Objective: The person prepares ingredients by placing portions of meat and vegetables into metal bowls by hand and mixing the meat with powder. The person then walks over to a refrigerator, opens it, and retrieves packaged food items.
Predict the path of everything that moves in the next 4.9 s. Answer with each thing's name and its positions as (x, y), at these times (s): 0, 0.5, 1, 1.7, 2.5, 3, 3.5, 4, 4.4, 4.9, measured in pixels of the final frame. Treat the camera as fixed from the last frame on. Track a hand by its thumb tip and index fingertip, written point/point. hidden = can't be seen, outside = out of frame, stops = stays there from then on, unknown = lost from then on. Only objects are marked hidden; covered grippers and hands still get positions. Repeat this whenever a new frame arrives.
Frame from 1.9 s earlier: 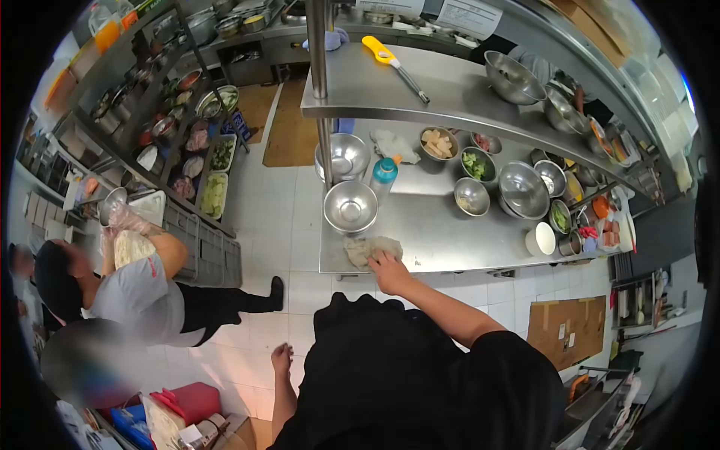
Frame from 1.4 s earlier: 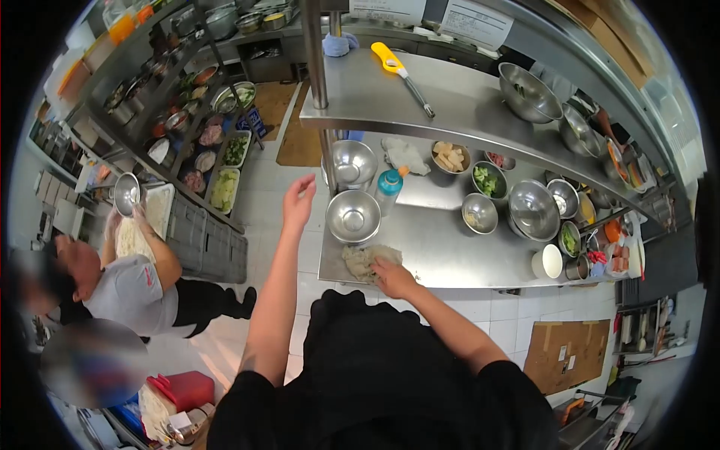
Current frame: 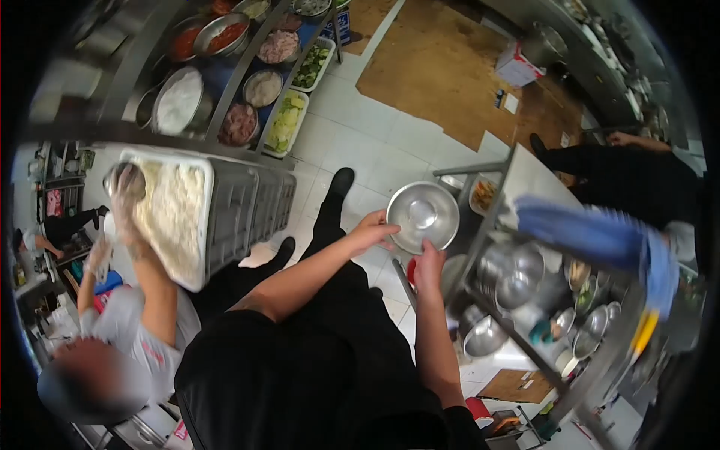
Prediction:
small steel bowl: (422, 217) (342, 117) (314, 51) (320, 48) (322, 47) (324, 50) (322, 48) (330, 49) stops
handful of pale raw meat slices: hidden hidden (290, 37) (325, 57) (326, 58) (328, 62) (325, 61) (331, 62) stops
left hand: (398, 229)/(401, 224) (287, 50)/(284, 39) (286, 33)/(284, 35) (278, 50)/(271, 55) (276, 40)/(272, 47) (277, 51)/(270, 53) (268, 51)/(266, 53) (316, 46)/(317, 39) (331, 42)/(332, 40) (288, 48)/(288, 36)
right hand: (426, 236)/(429, 229) (357, 125)/(359, 118) (323, 63)/(326, 61) (326, 59)/(331, 58) (331, 61)/(333, 58) (333, 66)/(335, 63) (330, 66)/(333, 60) (339, 70)/(341, 64) (343, 72)/(341, 68) (343, 72)/(343, 69)

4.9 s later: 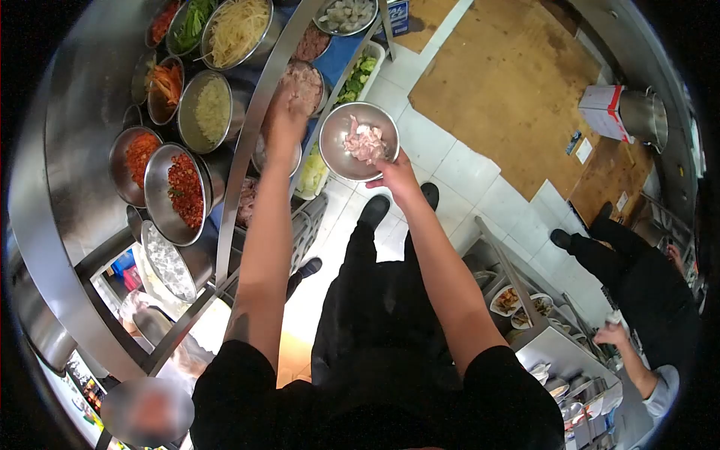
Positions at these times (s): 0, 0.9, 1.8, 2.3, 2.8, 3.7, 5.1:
small steel bowl: (359, 141) (350, 129) (357, 134) (375, 170) (565, 358) (540, 420) (540, 420)
small steel bowl: hidden hidden hidden hidden hidden (479, 437) outside
handful of pale raw meat slices: (364, 142) (357, 130) (362, 135) (390, 169) (562, 349) hidden (537, 419)
left hand: (299, 104)/(296, 84) (277, 94)/(271, 86) (326, 131)/(328, 120) (381, 183)/(392, 154) (447, 365)/(459, 357) (461, 401)/(470, 397) (437, 355)/(444, 350)
right hand: (376, 160)/(379, 142) (365, 151)/(371, 130) (371, 155)/(374, 139) (391, 197)/(396, 159) (538, 337)/(549, 320) outside outside

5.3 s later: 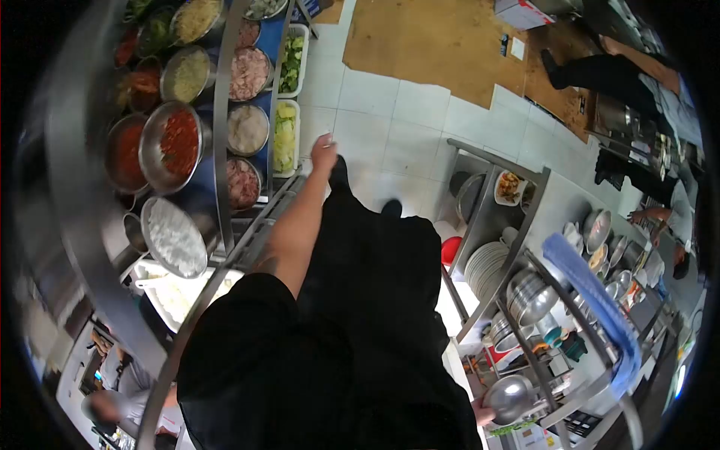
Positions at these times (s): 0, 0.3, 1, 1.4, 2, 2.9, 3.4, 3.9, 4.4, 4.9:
small steel bowl: (509, 399) (485, 253) (294, 128) (306, 133) (306, 130) (339, 126) (325, 117) (313, 115) (306, 106) (317, 96)
handful of cabbage leaves: hidden (286, 123) (288, 117) (302, 125) (305, 126) (343, 120) (328, 107) (315, 105) (310, 95) (320, 85)
handful of pale vegetable strips: hidden hidden (191, 120) (191, 120) (191, 120) (191, 120) (187, 119) (187, 116) (279, 98) (328, 99)
left hand: (335, 144)/(329, 136) (294, 141)/(278, 123) (301, 131)/(293, 122) (294, 130)/(282, 121) (285, 145)/(276, 140) (262, 123)/(254, 113) (191, 123)/(176, 125) (203, 111)/(185, 122) (281, 104)/(278, 90) (212, 86)/(200, 83)
right hand: (486, 403)/(492, 398) (472, 272)/(473, 265) (310, 136)/(317, 118) (322, 133)/(317, 122) (324, 133)/(319, 123) (369, 125)/(358, 112) (356, 112)/(342, 97) (343, 110)/(331, 96) (339, 101)/(326, 84) (348, 93)/(338, 83)

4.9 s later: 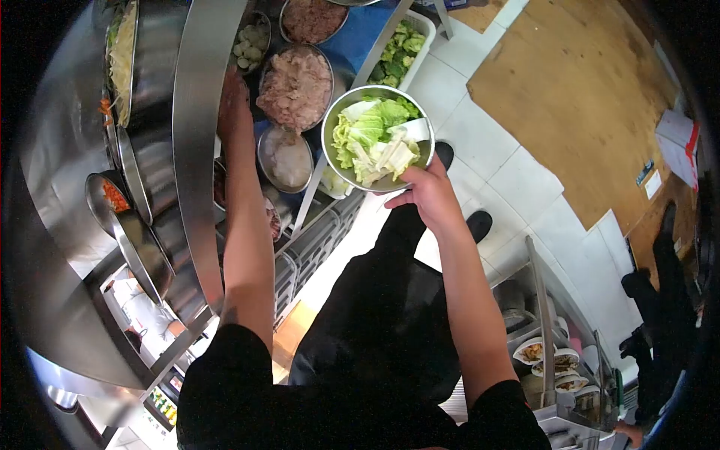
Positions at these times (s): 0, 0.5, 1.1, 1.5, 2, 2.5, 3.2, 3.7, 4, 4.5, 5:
small steel bowl: (378, 139) (381, 135) (385, 123) (381, 125) (389, 169) (336, 43) hidden hidden hidden (26, 228) (98, 423)
handful of cabbage leaves: (375, 137) (377, 132) (382, 121) (379, 121) (385, 164) (322, 45) hidden hidden hidden (43, 264) (119, 445)
handful of pale vegetable strips: (380, 159) (386, 153) (390, 141) (389, 144) (389, 194) (351, 118) outside hidden hidden hidden hidden
left hand: (245, 84)/(237, 72) (256, 51)/(254, 42) (253, 50)/(245, 41) (275, 59)/(283, 54) (205, 186)/(192, 124) unknown
right hand: (402, 170)/(406, 140) (406, 164)/(408, 134) (410, 152)/(414, 122) (410, 156)/(410, 129) (420, 230)/(429, 168) (423, 256)/(463, 77) unknown

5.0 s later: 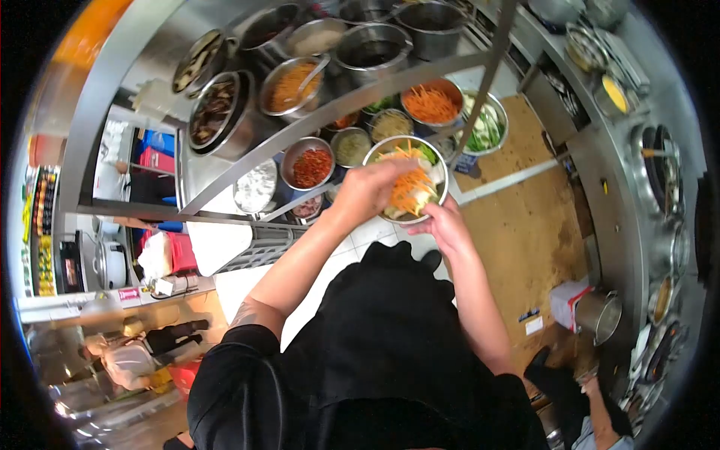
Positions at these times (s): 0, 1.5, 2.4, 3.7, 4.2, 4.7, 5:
small steel bowl: (406, 180) (269, 196) (309, 239) (363, 434) stops
handful of cabbage leaves: (409, 186) (240, 210) (281, 238) (357, 433) (347, 436) stops
handful of shredded carrot: (409, 188) (270, 197) (306, 241) (363, 434) stops
left hand: (392, 179)/(411, 165) (226, 156)/(239, 146) (274, 195)/(290, 183) (323, 213)/(330, 214) (325, 187)/(329, 188) (321, 186)/(326, 187) (306, 199)/(311, 200)
right hand: (423, 204)/(421, 183) (301, 222)/(302, 195) (302, 266)/(316, 260) (344, 423)/(345, 426) (404, 313)/(411, 324) (411, 323)/(414, 328) (402, 320)/(402, 328)

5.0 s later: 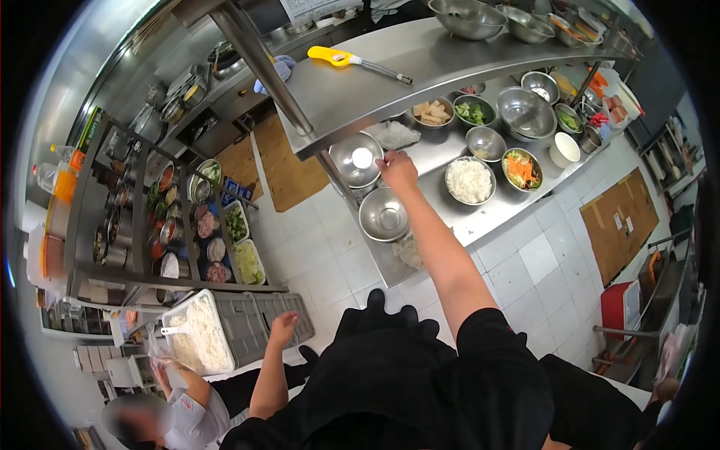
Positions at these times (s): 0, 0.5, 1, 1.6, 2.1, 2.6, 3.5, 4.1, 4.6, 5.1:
small steel bowl: (357, 159) (362, 175) (362, 175) (362, 175) (382, 154) (413, 153) (242, 264) (242, 263) (243, 264) (246, 257)
handful of pink raw meat slices: hidden hidden hidden hidden hidden (225, 277) (220, 269) (238, 255) (235, 256) (239, 251)
left hand: (295, 318)/(296, 314) (299, 290)/(301, 285) (302, 321)/(304, 318) (303, 321)/(304, 319) (295, 272)/(297, 269) (231, 270)/(225, 276) (217, 270)/(221, 269) (227, 272)/(222, 274) (225, 258)/(224, 263) (230, 280)/(231, 282)
right hand: (379, 164)/(388, 163) (375, 106)/(371, 106) (361, 4)/(326, 3) (392, 35)/(353, 30) (400, 163)/(404, 147) (436, 162)/(443, 161) (245, 257)/(242, 244) (242, 254)/(242, 245) (246, 256)/(240, 245) (249, 250)/(248, 242)

